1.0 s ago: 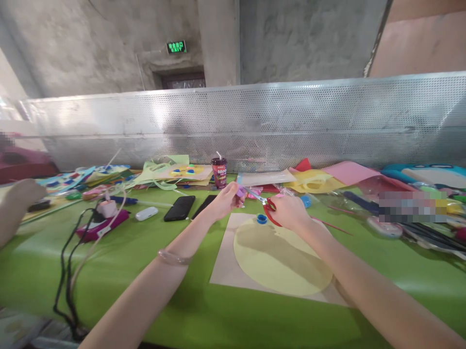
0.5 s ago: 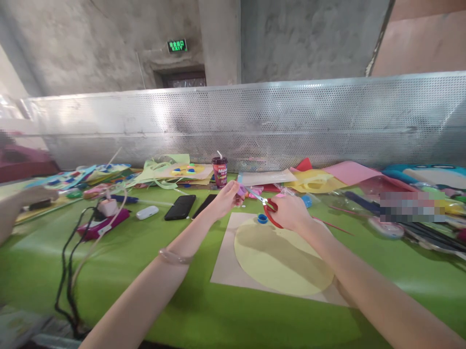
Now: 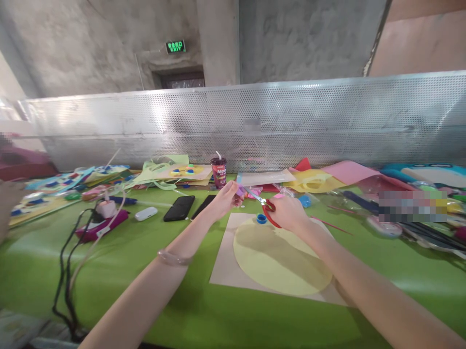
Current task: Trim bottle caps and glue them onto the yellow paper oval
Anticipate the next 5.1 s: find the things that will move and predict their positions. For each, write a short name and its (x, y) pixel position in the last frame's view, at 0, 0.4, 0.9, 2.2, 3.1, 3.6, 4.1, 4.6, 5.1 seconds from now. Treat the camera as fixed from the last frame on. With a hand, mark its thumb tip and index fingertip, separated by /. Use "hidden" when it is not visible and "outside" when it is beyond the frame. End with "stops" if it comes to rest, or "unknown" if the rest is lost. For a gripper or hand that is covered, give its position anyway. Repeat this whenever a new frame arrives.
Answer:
red-handled scissors: (267, 206) (268, 208) (279, 195) (271, 206) (270, 205) (272, 203) (271, 205) stops
right hand: (266, 208)/(272, 207) (260, 212)/(264, 214) (267, 200)/(270, 205) (268, 209)/(272, 208) (267, 207)/(272, 206) (268, 206)/(274, 205) (269, 207)/(273, 207) (269, 205)/(274, 204) (265, 203)/(269, 203)

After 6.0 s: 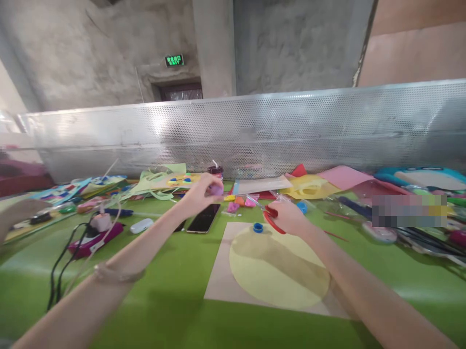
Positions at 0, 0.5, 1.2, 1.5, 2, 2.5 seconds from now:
red-handled scissors: (269, 214) (263, 216) (256, 225) (255, 226) (260, 212) (275, 202)
purple bottle cap: (216, 190) (217, 204) (229, 220) stops
left hand: (225, 206)/(224, 192) (218, 209)/(220, 199) (237, 212)/(235, 219) (229, 223)/(224, 229) (199, 261)/(207, 242) (202, 327)/(215, 294)
right hand: (265, 218)/(269, 214) (262, 218)/(266, 215) (261, 228)/(264, 222) (260, 227)/(262, 220) (262, 216)/(264, 209) (275, 206)/(279, 201)

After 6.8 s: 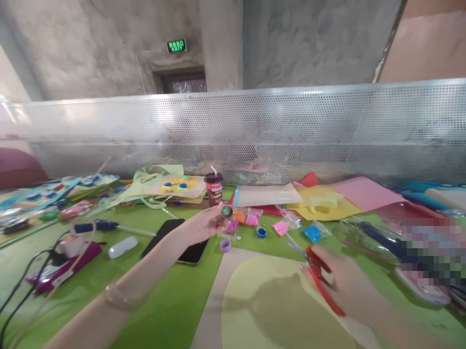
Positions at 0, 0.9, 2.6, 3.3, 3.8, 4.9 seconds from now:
red-handled scissors: (312, 264) (293, 251) (290, 256) (288, 257) (295, 244) (294, 245)
dark green bottle cap: (227, 211) (257, 244) (207, 212) stops
plain blue bottle cap: hidden hidden (178, 201) (191, 204) (257, 231) (261, 251)
left hand: (224, 204)/(230, 211) (256, 236)/(261, 237) (177, 202)/(174, 198) (194, 200)/(195, 200) (256, 222)/(262, 226) (267, 229)/(265, 222)
right hand: (304, 263)/(314, 270) (292, 250)/(295, 255) (290, 258)/(294, 261) (290, 256)/(291, 257) (296, 244)/(296, 241) (294, 244)/(297, 248)

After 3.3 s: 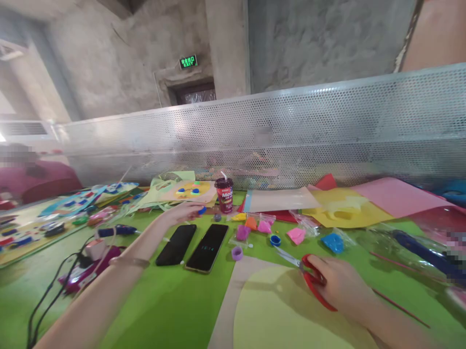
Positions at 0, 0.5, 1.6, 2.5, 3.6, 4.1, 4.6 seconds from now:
red-handled scissors: (306, 270) (313, 256) (311, 257) (311, 264) (311, 268) (309, 272) (308, 272)
plain blue bottle cap: (202, 210) (269, 241) (276, 266) stops
left hand: (204, 206)/(206, 206) (267, 231)/(274, 235) (280, 238)/(278, 230) (278, 251)/(275, 240) (281, 253)/(269, 239) (283, 256)/(269, 244) (281, 254)/(269, 245)
right hand: (308, 270)/(309, 271) (315, 257)/(314, 253) (312, 256)/(316, 260) (308, 263)/(312, 263) (307, 269)/(318, 278) (310, 271)/(317, 282) (313, 271)/(317, 278)

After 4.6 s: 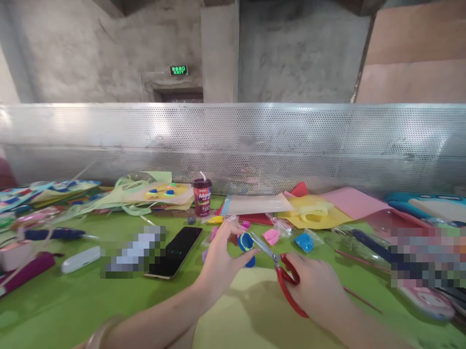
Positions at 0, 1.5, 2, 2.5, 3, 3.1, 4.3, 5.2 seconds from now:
red-handled scissors: (281, 268) (289, 261) (284, 267) (285, 268) (288, 273) (289, 274) (287, 271) (287, 270)
right hand: (285, 266)/(289, 273) (291, 266)/(300, 274) (291, 267)/(295, 276) (293, 268)/(295, 279) (288, 282)/(289, 291) (290, 282)/(293, 290) (289, 282)/(289, 292) (295, 267)/(298, 279)

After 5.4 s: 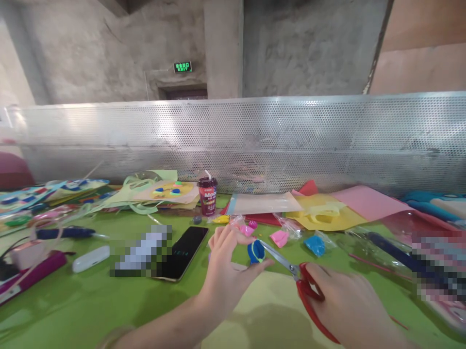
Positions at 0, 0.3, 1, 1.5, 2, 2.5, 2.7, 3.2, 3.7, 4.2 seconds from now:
red-handled scissors: (301, 277) (301, 280) (302, 285) (300, 280) (301, 279) (302, 283) (301, 283) (315, 268) (305, 276) (305, 276)
blue bottle cap with yellow paper rim: (256, 252) (255, 249) (254, 245) (254, 246) (254, 243) (252, 241) (252, 239) (251, 239) (256, 244) (258, 247)
left hand: (266, 256)/(251, 248) (265, 257)/(250, 246) (263, 255)/(248, 240) (264, 256)/(252, 242) (262, 253)/(250, 236) (260, 249)/(250, 231) (256, 247)/(249, 230) (256, 248)/(253, 232) (262, 253)/(257, 237) (263, 255)/(260, 236)
right hand: (309, 275)/(311, 285) (307, 286)/(314, 303) (299, 307)/(307, 316) (305, 295)/(314, 303) (297, 289)/(312, 305) (290, 294)/(307, 312) (291, 296)/(305, 313) (304, 270)/(317, 281) (306, 284)/(318, 293) (307, 281)/(319, 293)

